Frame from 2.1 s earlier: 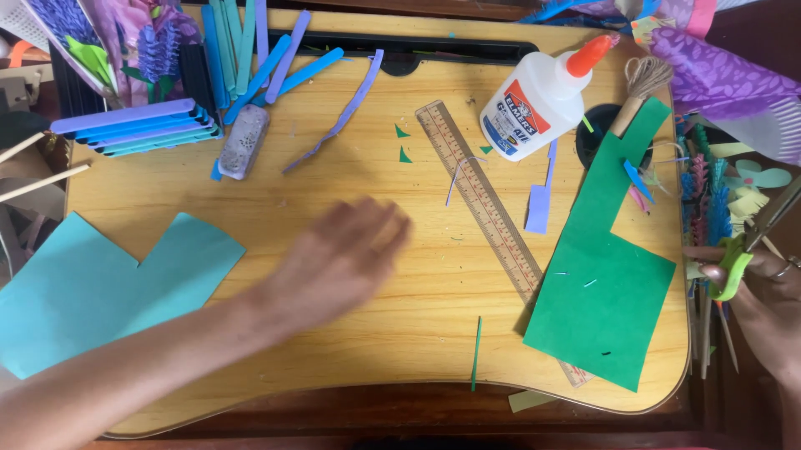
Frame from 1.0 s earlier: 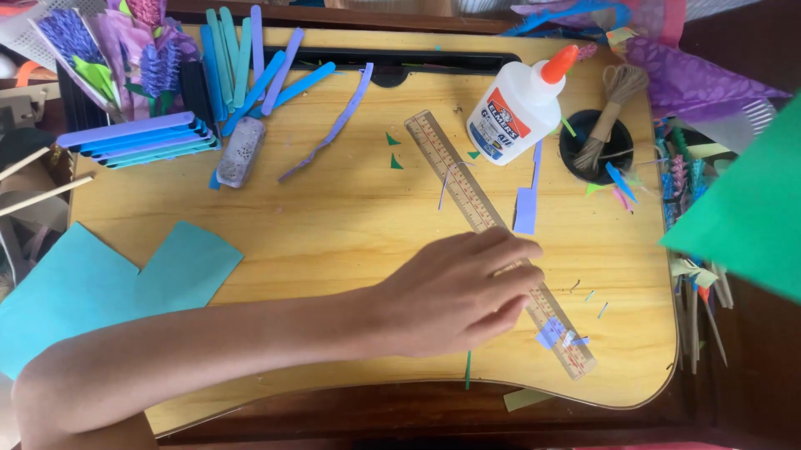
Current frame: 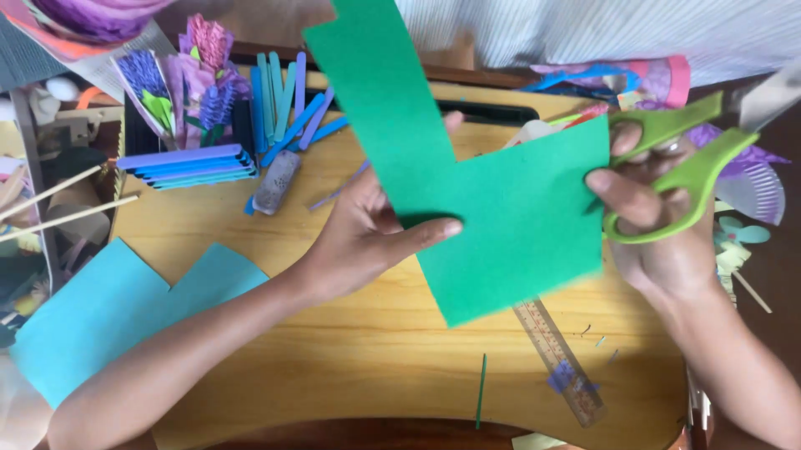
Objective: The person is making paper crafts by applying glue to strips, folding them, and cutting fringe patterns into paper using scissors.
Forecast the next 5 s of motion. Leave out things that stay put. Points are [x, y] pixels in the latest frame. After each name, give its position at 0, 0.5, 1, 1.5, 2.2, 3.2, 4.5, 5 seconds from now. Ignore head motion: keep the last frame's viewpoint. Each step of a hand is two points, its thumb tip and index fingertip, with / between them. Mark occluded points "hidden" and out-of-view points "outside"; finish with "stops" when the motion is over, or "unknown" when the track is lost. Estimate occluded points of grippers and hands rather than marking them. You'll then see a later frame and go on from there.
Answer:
green-handled scissors: [720, 135] [634, 150] [446, 233] [797, 141] [501, 255] [505, 251] stops
large notched green paper sheet: [482, 212] [492, 318] [467, 295] [464, 105] [457, 75] [496, 93] [506, 98] [503, 98]
left hand: [458, 227]/[455, 144] [302, 129]/[393, 218] [426, 306]/[447, 256] [379, 141]/[367, 195] [402, 173]/[411, 186] [410, 174]/[398, 117] [418, 178]/[412, 132] [417, 183]/[411, 135]
right hand: [593, 181]/[627, 152] [567, 237]/[568, 190] [515, 257]/[519, 265] [764, 234]/[702, 129] [517, 321]/[461, 305] [496, 306]/[485, 304] [492, 297]/[483, 303] [482, 294]/[473, 296]

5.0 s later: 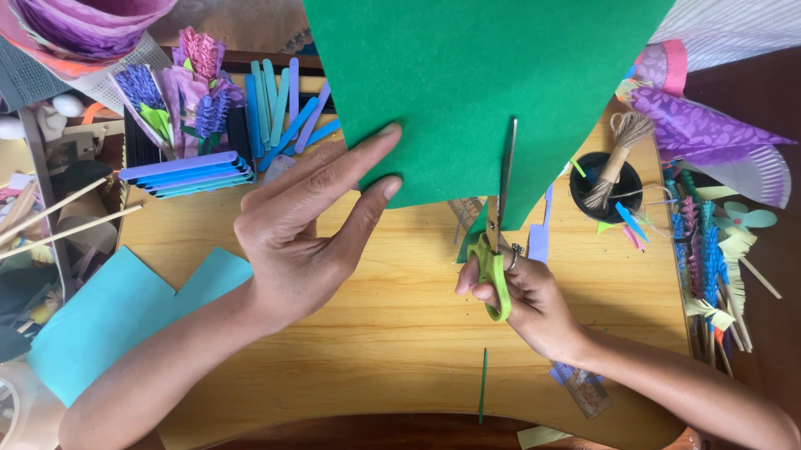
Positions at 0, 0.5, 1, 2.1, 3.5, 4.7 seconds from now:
green-handled scissors: [496, 240] [502, 242] [509, 247] [545, 307] [545, 305] [537, 308]
large notched green paper sheet: [482, 94] [499, 99] [515, 99] [507, 213] [504, 209] [504, 225]
left hand: [398, 181]/[385, 135] [411, 200]/[402, 155] [419, 210]/[413, 173] [395, 253]/[425, 227] [390, 277]/[434, 210] [392, 295]/[439, 225]
right hand: [475, 288]/[467, 291] [486, 288]/[479, 291] [483, 284]/[479, 287] [567, 364]/[546, 350] [566, 360]/[580, 352] [566, 362]/[569, 360]

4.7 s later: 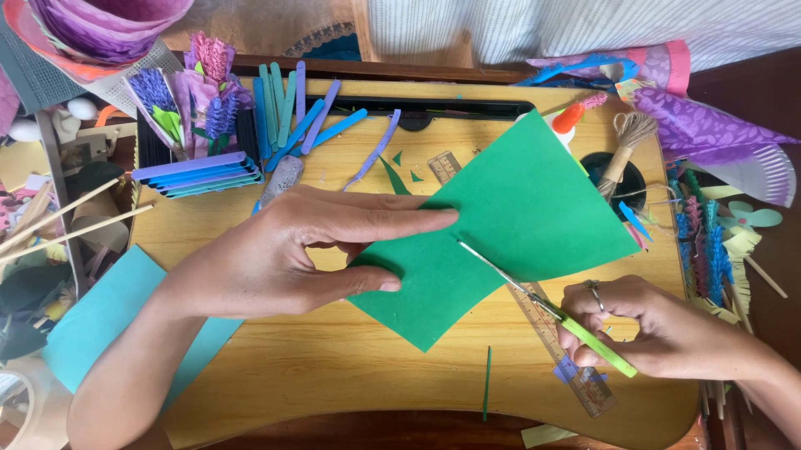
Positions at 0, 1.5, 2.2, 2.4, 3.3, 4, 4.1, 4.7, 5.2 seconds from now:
green-handled scissors: [541, 304] [537, 307] [528, 304] [531, 308] [562, 312] [791, 221] [771, 203] [746, 149] [548, 273]
large notched green paper sheet: [507, 219] [523, 234] [528, 228] [533, 216] [535, 173] [636, 314] [610, 238] [659, 264] [659, 264]
small green paper square: hidden hidden hidden [447, 317] [463, 301] [518, 416] [530, 345] [474, 217] [471, 203]
left hand: [397, 287]/[443, 218] [419, 299]/[471, 227] [419, 304]/[475, 235] [422, 309]/[476, 233] [434, 297]/[466, 193] [484, 381]/[543, 287] [484, 330]/[514, 225] [444, 237]/[370, 126] [431, 220]/[378, 120]
right hand: [569, 356]/[573, 355] [556, 363]/[564, 357] [556, 345]/[575, 351] [557, 363]/[589, 350] [575, 360]/[586, 354] [654, 298]/[673, 228] [666, 293]/[690, 250] [685, 184]/[712, 160] [545, 333]/[509, 290]

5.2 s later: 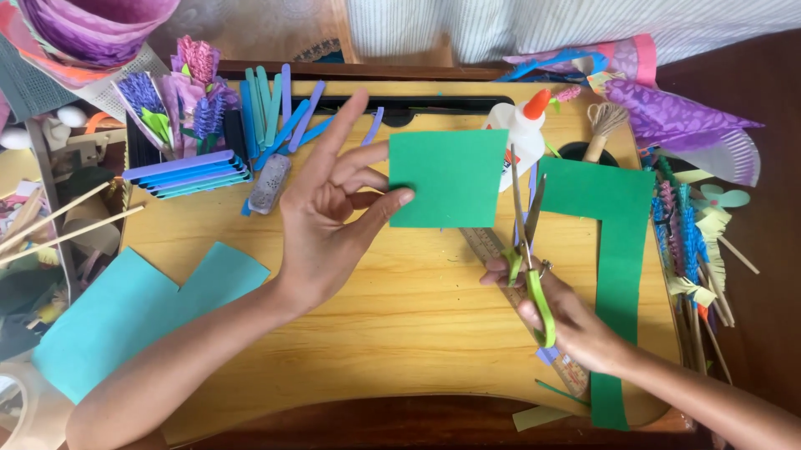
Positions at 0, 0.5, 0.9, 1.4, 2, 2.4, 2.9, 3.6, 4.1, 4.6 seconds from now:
green-handled scissors: [526, 250] [537, 238] [525, 241] [494, 283] [487, 276] [489, 278] [487, 275] [487, 275] [492, 269] [494, 267]
small green paper square: [444, 179] [369, 144] [428, 170] [436, 193] [439, 199] [433, 196] [434, 197] [434, 199] [442, 211] [450, 217]
left hand: [409, 198]/[353, 101] [393, 188]/[366, 193] [419, 209]/[418, 202] [428, 234]/[432, 226] [432, 241]/[431, 246] [429, 238]/[425, 247] [430, 239]/[423, 254] [431, 241]/[431, 244] [436, 247]/[438, 244] [442, 252]/[445, 252]
right hand: [524, 306]/[492, 271] [528, 296]/[492, 266] [517, 297]/[482, 267] [491, 338]/[457, 313] [479, 327]/[455, 315] [487, 331]/[457, 313] [481, 325]/[457, 317] [466, 316]/[461, 318] [468, 308]/[462, 311] [470, 305]/[461, 307]

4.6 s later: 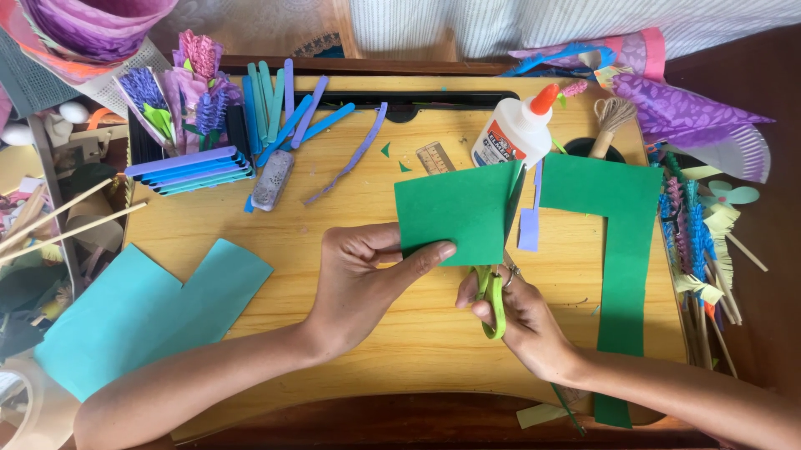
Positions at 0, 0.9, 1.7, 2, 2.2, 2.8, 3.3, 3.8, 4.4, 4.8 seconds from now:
green-handled scissors: [499, 265] [592, 200] [506, 275] [490, 278] [488, 275] [486, 268] [487, 264] [490, 262] [490, 259] [578, 203]
small green paper square: [456, 215] [474, 240] [446, 175] [448, 185] [449, 190] [449, 201] [449, 206] [451, 209] [453, 214] [477, 229]
left hand: [447, 251]/[450, 250] [469, 284]/[475, 262] [426, 233]/[432, 221] [432, 243]/[436, 233] [434, 248]/[439, 238] [437, 251]/[444, 238] [435, 250]/[442, 239] [440, 253]/[447, 242] [442, 255]/[450, 248] [445, 257]/[452, 243]
right hand: [475, 304]/[466, 305] [511, 259]/[513, 234] [487, 332]/[457, 289] [480, 331]/[453, 306] [478, 328]/[449, 305] [473, 319]/[448, 305] [465, 312]/[454, 311] [467, 309]/[457, 308] [462, 299]/[457, 310] [533, 255]/[516, 256]

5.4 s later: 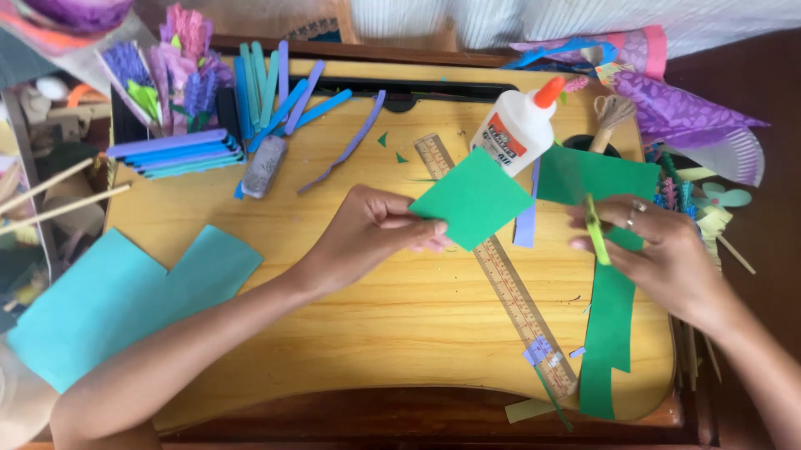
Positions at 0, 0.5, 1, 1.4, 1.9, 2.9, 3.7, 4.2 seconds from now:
green-handled scissors: [593, 222] [552, 261] [557, 255] stops
small green paper square: [473, 199] [425, 221] [412, 226] [410, 239] [408, 244] [402, 235] [398, 234] [394, 236]
left hand: [441, 230]/[447, 232] [403, 248]/[410, 259] [390, 248]/[393, 239] [407, 205]/[411, 203] [408, 209]/[420, 209] [404, 201]/[418, 198] [405, 204]/[418, 197] [407, 208]/[410, 208]
right hand: [584, 245]/[575, 218] [600, 279]/[593, 256] [432, 206]/[425, 188] [418, 204]/[411, 189] [421, 206]/[413, 202] stops

